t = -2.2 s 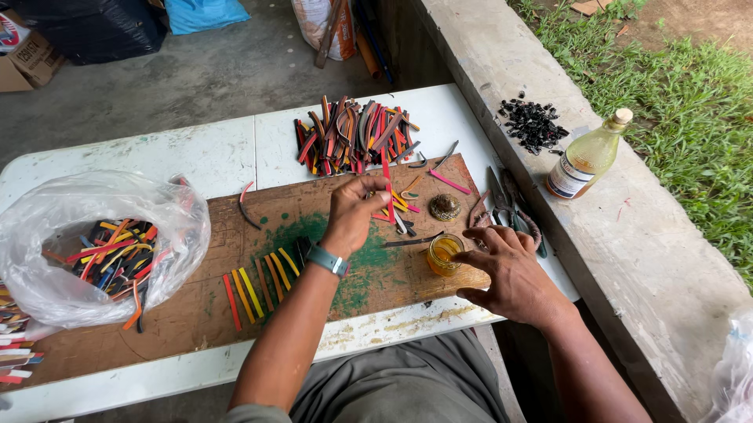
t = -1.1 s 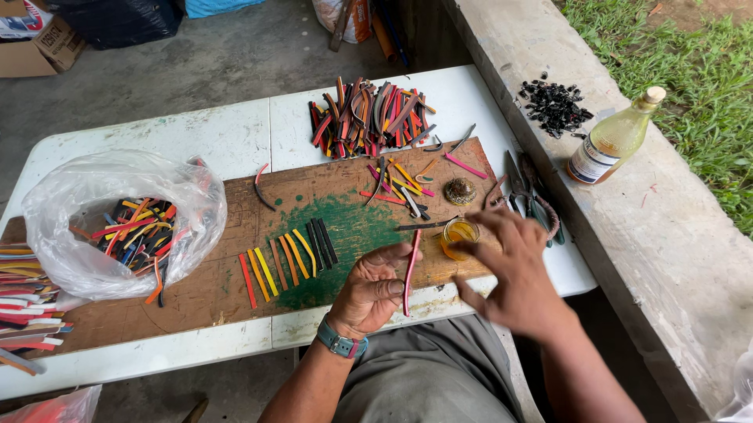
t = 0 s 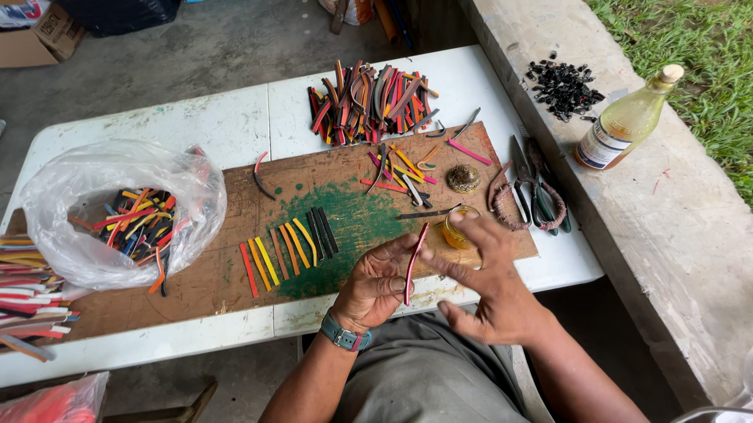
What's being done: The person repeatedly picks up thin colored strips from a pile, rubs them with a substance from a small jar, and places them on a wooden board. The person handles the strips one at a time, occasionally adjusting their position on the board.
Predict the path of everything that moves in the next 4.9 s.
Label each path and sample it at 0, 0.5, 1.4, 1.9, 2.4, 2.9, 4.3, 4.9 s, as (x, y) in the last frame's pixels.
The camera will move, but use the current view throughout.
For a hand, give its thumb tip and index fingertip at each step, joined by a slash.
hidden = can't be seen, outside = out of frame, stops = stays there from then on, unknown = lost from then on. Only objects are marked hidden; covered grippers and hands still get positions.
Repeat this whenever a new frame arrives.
red strip: (413, 263) (393, 262) (389, 259) (377, 269) (369, 269) (369, 278) (366, 241) (366, 225)
left hand: (403, 283)/(413, 237) (394, 277)/(397, 239) (400, 278)/(407, 233) (401, 279)/(408, 232) (399, 277)/(406, 230) (400, 283)/(406, 235) (389, 199)/(386, 192) (408, 151)/(406, 157)
right hand: (441, 306)/(423, 253) (473, 248)/(467, 221) (438, 308)/(421, 262) (437, 314)/(423, 261) (429, 322)/(410, 274) (428, 299)/(412, 262) (494, 248)/(502, 204) (468, 251)/(465, 219)

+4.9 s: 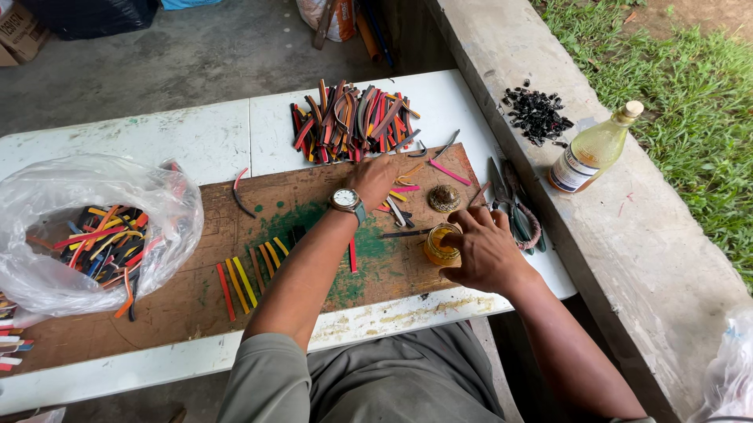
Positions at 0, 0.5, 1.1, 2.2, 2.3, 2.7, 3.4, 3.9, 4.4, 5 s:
orange strip: (387, 198) (392, 203) (406, 306) (386, 289) (390, 292) (388, 296) (384, 281) (378, 281) (380, 280) (390, 284)
left hand: (388, 173)/(385, 179) (390, 205)/(391, 185) (397, 298)/(406, 263) (380, 299)/(387, 256) (380, 302)/(390, 257) (380, 303)/(390, 256) (378, 300)/(385, 252) (377, 301)/(379, 255) (378, 304)/(380, 259) (381, 308)/(387, 261)
right hand: (445, 276)/(443, 244) (458, 288)/(452, 250) (438, 325)/(429, 257) (439, 292)/(437, 252) (433, 327)/(418, 268) (418, 336)/(400, 285) (405, 345)/(388, 306) (425, 339)/(414, 310) (449, 269)/(450, 247) (416, 329)/(397, 283)

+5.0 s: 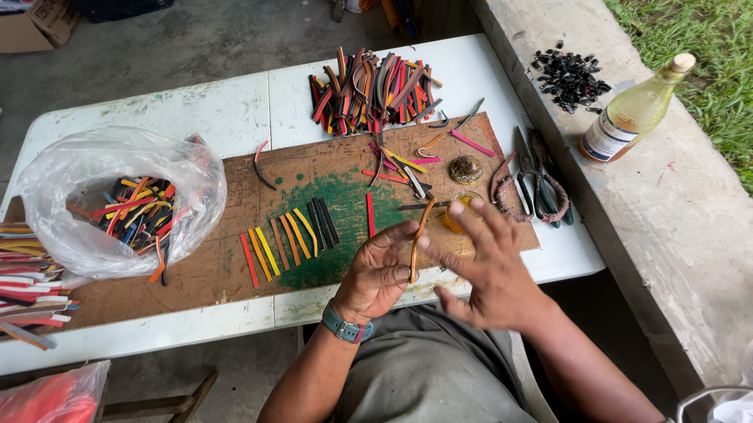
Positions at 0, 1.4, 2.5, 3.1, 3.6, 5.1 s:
orange strip: (418, 240) (372, 214) (359, 210) stops
yellow strip: (405, 161) (405, 161) hidden hidden (411, 122) (420, 203)
left hand: (406, 271)/(412, 226) (367, 237)/(367, 209) (411, 151)/(416, 152) (410, 163)/(409, 167) (408, 113)/(406, 111) (412, 218)/(403, 209)
right hand: (441, 293)/(423, 247) (506, 242)/(523, 192) (470, 237)/(471, 209) (484, 253)/(476, 217) (493, 236)/(489, 204) (424, 194)/(431, 140)

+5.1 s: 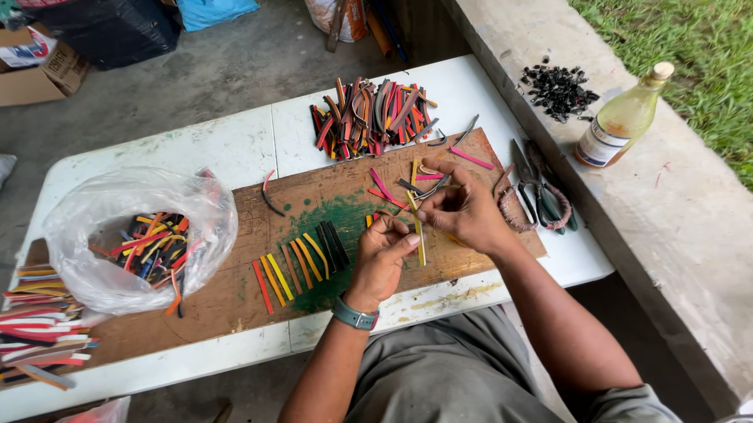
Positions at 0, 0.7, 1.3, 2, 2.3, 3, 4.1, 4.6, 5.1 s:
yellow strip: (418, 229) (398, 264) (400, 289) (394, 287) (397, 284) (388, 261) (383, 266) (364, 275) (358, 251)
left hand: (413, 240)/(404, 231) (410, 271)/(410, 240) (405, 294)/(411, 244) (402, 289)/(403, 241) (402, 287)/(402, 240) (401, 280)/(396, 231) (396, 275)/(395, 227) (379, 284)/(374, 239) (365, 263)/(362, 236)
right hand: (423, 217)/(426, 164) (482, 251)/(454, 210) (444, 283)/(429, 232) (441, 293)/(431, 235) (431, 303)/(411, 257) (428, 315)/(409, 256) (440, 344)/(412, 311) (444, 271)/(433, 222) (518, 258)/(517, 211)

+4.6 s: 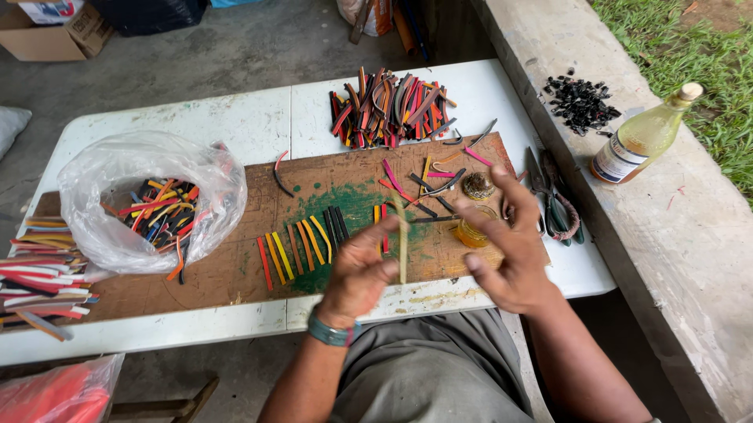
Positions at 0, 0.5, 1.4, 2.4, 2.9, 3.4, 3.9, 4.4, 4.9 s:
yellow strip: (402, 239) (379, 229) (377, 220) stops
yellow strip: (426, 172) (426, 172) hidden (429, 203) (430, 254) (430, 257) (426, 257) (417, 255) (422, 247)
left hand: (395, 264)/(395, 220) (377, 247)/(377, 220) (434, 168)/(428, 165) (416, 205)/(418, 187) (424, 256)/(428, 219) (423, 256)/(429, 218) (418, 256)/(423, 222) (411, 274)/(412, 235) (414, 272)/(419, 228)
right hand: (465, 257)/(460, 208) (540, 254)/(544, 209) (497, 253)/(492, 229) (500, 271)/(483, 209) (465, 284)/(448, 222) (456, 284)/(442, 236) (454, 307)/(440, 265) (481, 254)/(484, 227) (495, 275)/(493, 242)

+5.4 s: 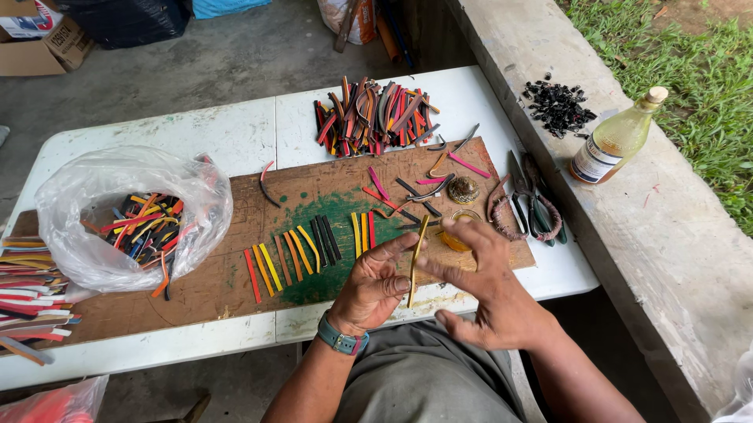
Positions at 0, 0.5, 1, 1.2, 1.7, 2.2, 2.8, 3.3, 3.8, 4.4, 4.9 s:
yellow strip: (415, 261) (408, 249) (417, 249) (418, 251) (417, 247) (411, 250) (415, 250) (417, 253) (354, 238) (353, 242) (352, 246)
left hand: (406, 285)/(413, 237) (399, 285)/(402, 240) (404, 282)/(411, 234) (405, 284)/(413, 235) (406, 281)/(413, 233) (403, 282)/(407, 238) (406, 281)/(412, 234) (405, 285)/(413, 238) (357, 264)/(351, 227) (347, 258)/(355, 234) (342, 243)/(339, 216)
right hand: (445, 321)/(424, 268) (473, 251)/(470, 232) (442, 325)/(419, 276) (442, 313)/(420, 263) (437, 331)/(416, 283) (476, 250)/(474, 227) (450, 332)/(419, 287) (440, 326)/(416, 281) (496, 265)/(505, 213) (512, 265)/(526, 217) (496, 262)/(508, 217)

